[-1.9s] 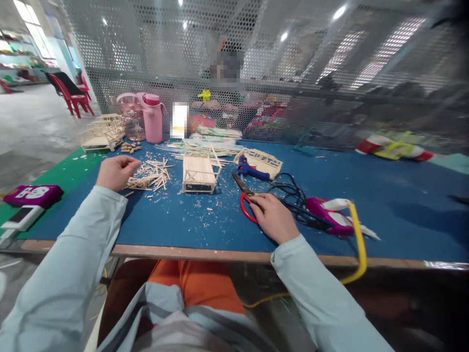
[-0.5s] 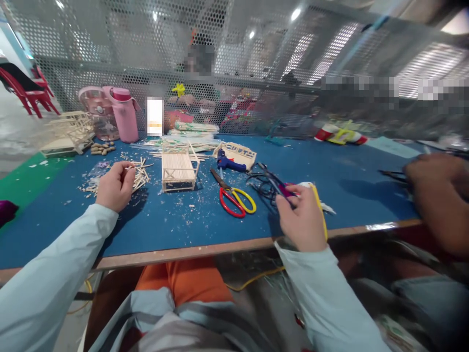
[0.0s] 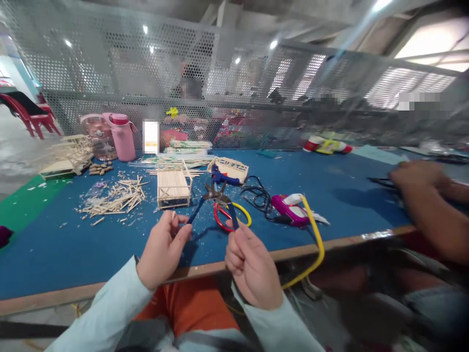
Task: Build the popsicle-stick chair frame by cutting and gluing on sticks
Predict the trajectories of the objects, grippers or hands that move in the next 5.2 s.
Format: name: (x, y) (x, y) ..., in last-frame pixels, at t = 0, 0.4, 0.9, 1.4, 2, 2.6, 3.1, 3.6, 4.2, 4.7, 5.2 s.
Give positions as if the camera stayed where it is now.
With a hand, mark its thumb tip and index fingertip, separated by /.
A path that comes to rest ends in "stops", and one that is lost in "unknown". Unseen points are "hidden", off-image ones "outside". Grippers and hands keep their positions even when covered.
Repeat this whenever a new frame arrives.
blue-handled cutting pliers: (216, 200) (221, 228) (215, 225) (198, 229) (197, 229) (196, 230) (201, 226) (198, 226) (195, 229) (194, 233) (199, 226)
short wooden stick piece: (153, 217) (187, 239) (173, 218) (180, 219) (184, 220) (182, 220) (171, 223) (178, 219) (182, 219) (179, 223) (180, 228)
left hand: (186, 222)/(177, 231) (196, 246)/(190, 255) (179, 218)/(182, 216) (188, 225)/(187, 237) (188, 229)/(186, 246) (184, 225)/(185, 242) (175, 225)/(181, 223) (186, 221)/(185, 234) (189, 228)/(188, 238) (183, 223)/(175, 253) (180, 222)/(182, 228)
right hand: (235, 226)/(227, 227) (216, 283)/(191, 228) (225, 246)/(206, 213) (215, 248)/(197, 215) (213, 247)/(194, 220) (210, 247)/(193, 234) (219, 236)/(206, 211) (217, 246)/(196, 213) (207, 244)/(189, 227) (205, 246)/(191, 219) (216, 238)/(203, 218)

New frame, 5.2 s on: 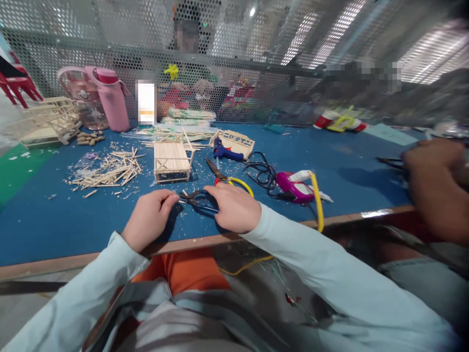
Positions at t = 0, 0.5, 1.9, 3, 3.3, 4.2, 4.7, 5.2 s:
blue-handled cutting pliers: (200, 200) (250, 180) (246, 186) stops
scissors with red and yellow handles: (226, 182) (226, 182) (226, 182) (226, 182) (222, 184) (235, 177) (222, 194) (204, 220)
short wooden stick piece: (180, 201) hidden (150, 158) hidden hidden hidden (205, 197) (190, 180)
left hand: (180, 196)/(182, 202) (151, 170)/(148, 160) (153, 164)/(143, 149) (185, 177)/(180, 190) (189, 180)/(183, 187) (198, 182)/(189, 184) (210, 200)/(201, 204) (193, 182)/(188, 187)
right hand: (218, 212)/(204, 193) (245, 192)/(250, 176) (190, 190)/(188, 194) (203, 182)/(207, 168) (239, 194)/(234, 187) (233, 173)/(235, 162) (206, 198)/(203, 183) (188, 240)/(185, 204)

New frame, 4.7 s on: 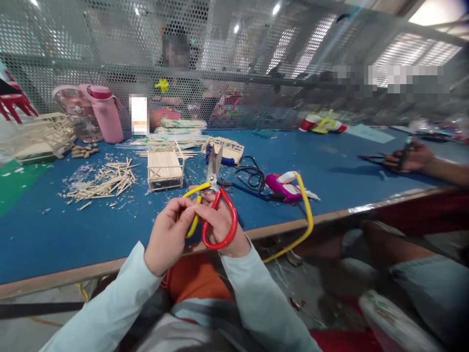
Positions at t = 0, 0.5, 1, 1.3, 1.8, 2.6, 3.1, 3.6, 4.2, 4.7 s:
scissors with red and yellow handles: (213, 198) (195, 225) (195, 222) (196, 218) (199, 217) (214, 199) (205, 206) (202, 219) (212, 214) (210, 190)
short wooden stick piece: (196, 202) (180, 187) (181, 190) (181, 193) (176, 194) (184, 204) (180, 198) (177, 202) (175, 200) (169, 202)
left hand: (200, 204)/(193, 209) (182, 188)/(179, 193) (180, 195)/(180, 197) (180, 196)/(181, 198) (172, 193)/(175, 195) (184, 204)/(184, 198) (180, 197)/(179, 199) (182, 201)/(164, 202) (178, 200)/(160, 200) (170, 203)/(156, 205)
right hand: (197, 203)/(194, 189) (178, 244)/(176, 209) (187, 243)/(176, 216) (185, 225)/(181, 227) (184, 233)/(182, 215) (187, 199)/(197, 187) (184, 209)/(188, 199) (194, 249)/(182, 216) (195, 220)/(200, 218) (204, 194)/(202, 190)

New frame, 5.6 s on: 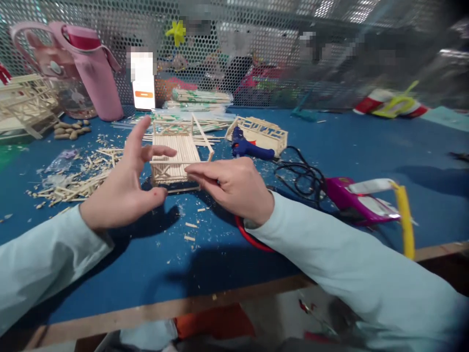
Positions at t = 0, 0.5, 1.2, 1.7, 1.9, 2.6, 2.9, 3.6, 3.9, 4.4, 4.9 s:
short wooden stick piece: (186, 173) (182, 176) hidden hidden hidden (201, 211) stops
short wooden stick piece: (189, 239) (189, 239) (189, 239) (188, 238) (187, 237) (191, 178) (188, 176) stops
right hand: (192, 175)/(182, 172) (189, 175)/(177, 170) (202, 216)/(203, 227) (189, 235)/(194, 238) (189, 234)/(194, 242) (197, 179)/(195, 182) (193, 175)/(189, 177) stops

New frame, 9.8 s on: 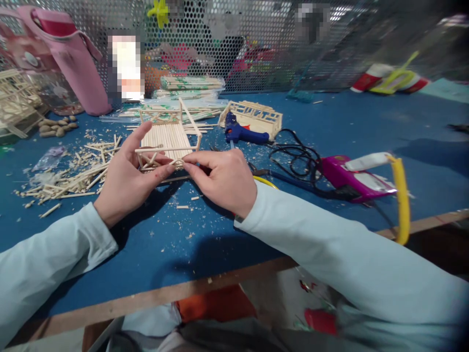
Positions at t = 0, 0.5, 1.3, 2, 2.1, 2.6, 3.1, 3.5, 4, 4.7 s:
blue hot glue gun: (243, 132) (243, 132) (243, 132) (238, 132) (239, 133) (258, 110) (239, 126) (191, 151) (197, 149) (236, 146)
left hand: (179, 167)/(152, 123) (179, 167)/(152, 122) (177, 165)/(150, 123) (174, 166)/(152, 125) (174, 167)/(153, 125) (174, 165)/(155, 125) (175, 167)/(155, 124) (177, 166)/(165, 132) (163, 170)/(132, 126) (159, 170)/(150, 169)
right hand: (185, 162)/(179, 164) (186, 164)/(180, 166) (188, 165)/(181, 167) (252, 145)/(246, 135) (251, 144)/(246, 133) (251, 125)/(252, 126) (209, 156)/(213, 148) (182, 167)/(178, 156) (185, 165)/(183, 158) (225, 169)/(218, 163)

